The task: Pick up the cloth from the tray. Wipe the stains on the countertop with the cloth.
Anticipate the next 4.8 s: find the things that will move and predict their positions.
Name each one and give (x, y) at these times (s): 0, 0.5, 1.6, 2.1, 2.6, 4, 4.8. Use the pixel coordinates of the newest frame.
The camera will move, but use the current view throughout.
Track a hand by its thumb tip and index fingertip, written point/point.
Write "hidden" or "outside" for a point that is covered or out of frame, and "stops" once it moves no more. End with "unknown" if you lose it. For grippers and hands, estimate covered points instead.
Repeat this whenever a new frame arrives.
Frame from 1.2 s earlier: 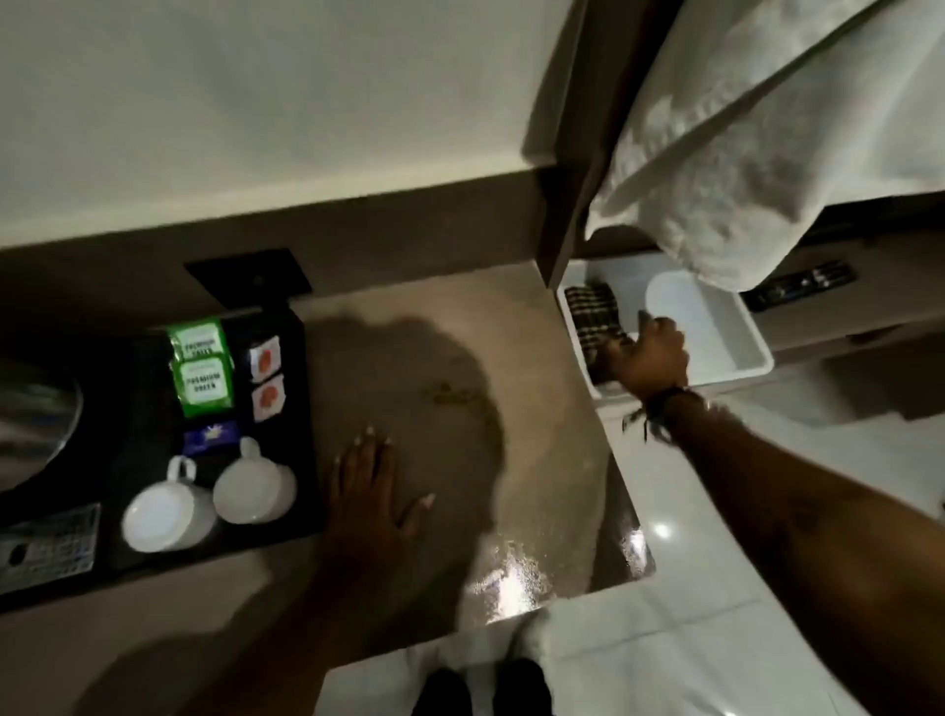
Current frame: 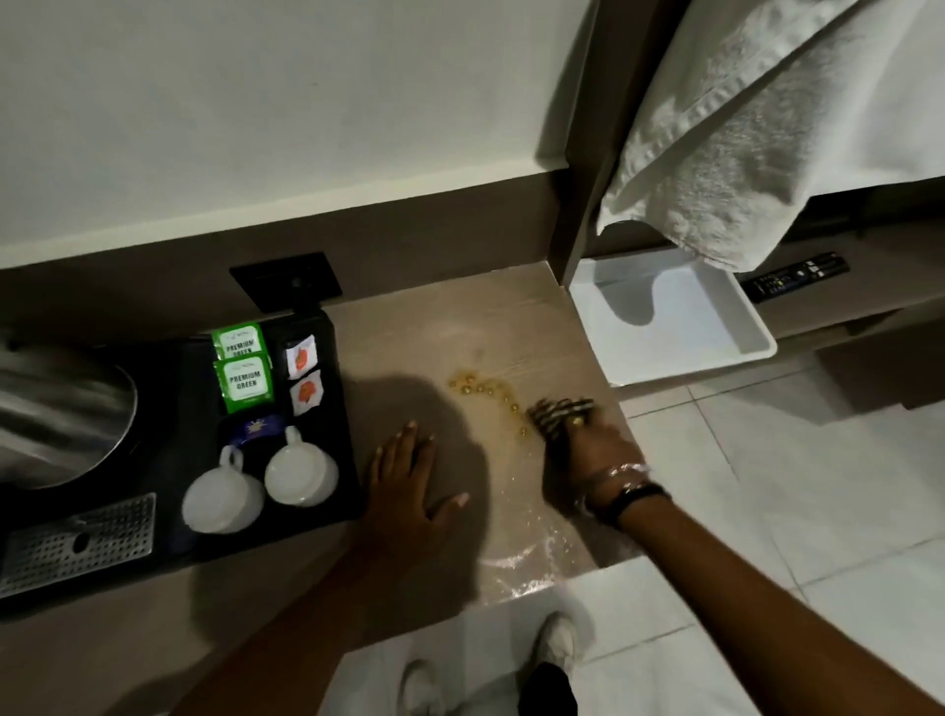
dark checkered cloth: (563, 421) (592, 423) (559, 340) (520, 401) (482, 484) (580, 379) (450, 299)
left hand: (464, 492)/(434, 436) (457, 571)/(473, 513) (429, 579)/(447, 523) (430, 580)/(447, 525) (416, 599)/(438, 550) stops
right hand: (553, 478)/(549, 417) (540, 466)/(571, 407) (525, 362)/(540, 323) (504, 440)/(498, 403) (473, 538)/(461, 493) (539, 387)/(565, 360) (416, 323)/(431, 292)

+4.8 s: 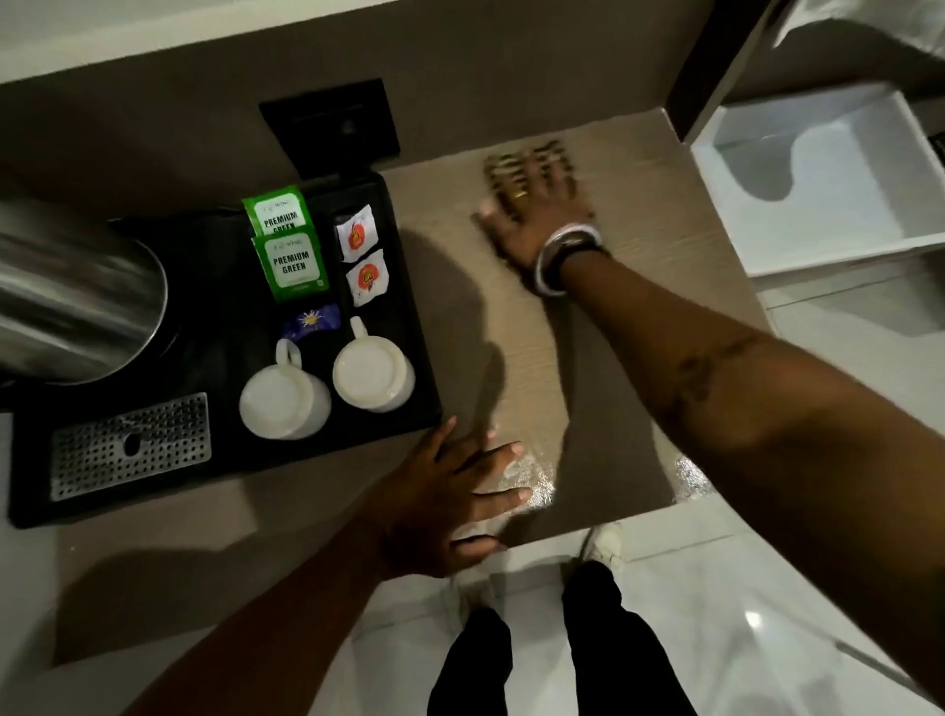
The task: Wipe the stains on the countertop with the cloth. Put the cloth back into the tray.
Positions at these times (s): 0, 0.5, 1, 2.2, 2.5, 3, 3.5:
dark checkered cloth: (529, 174) (660, 172) (538, 303) (560, 467) (678, 346) (650, 391) (783, 239)
left hand: (495, 537)/(521, 482) (499, 532)/(524, 480) (495, 546)/(527, 489) (480, 555)/(490, 515) (489, 533)/(500, 489) (499, 525)/(502, 483) (564, 331)/(524, 305)
right hand: (485, 208)/(501, 167) (594, 185)/(634, 156) (519, 356)/(506, 304) (546, 528)/(538, 468) (606, 366)/(645, 318) (649, 429)/(679, 413) (821, 210)/(801, 202)

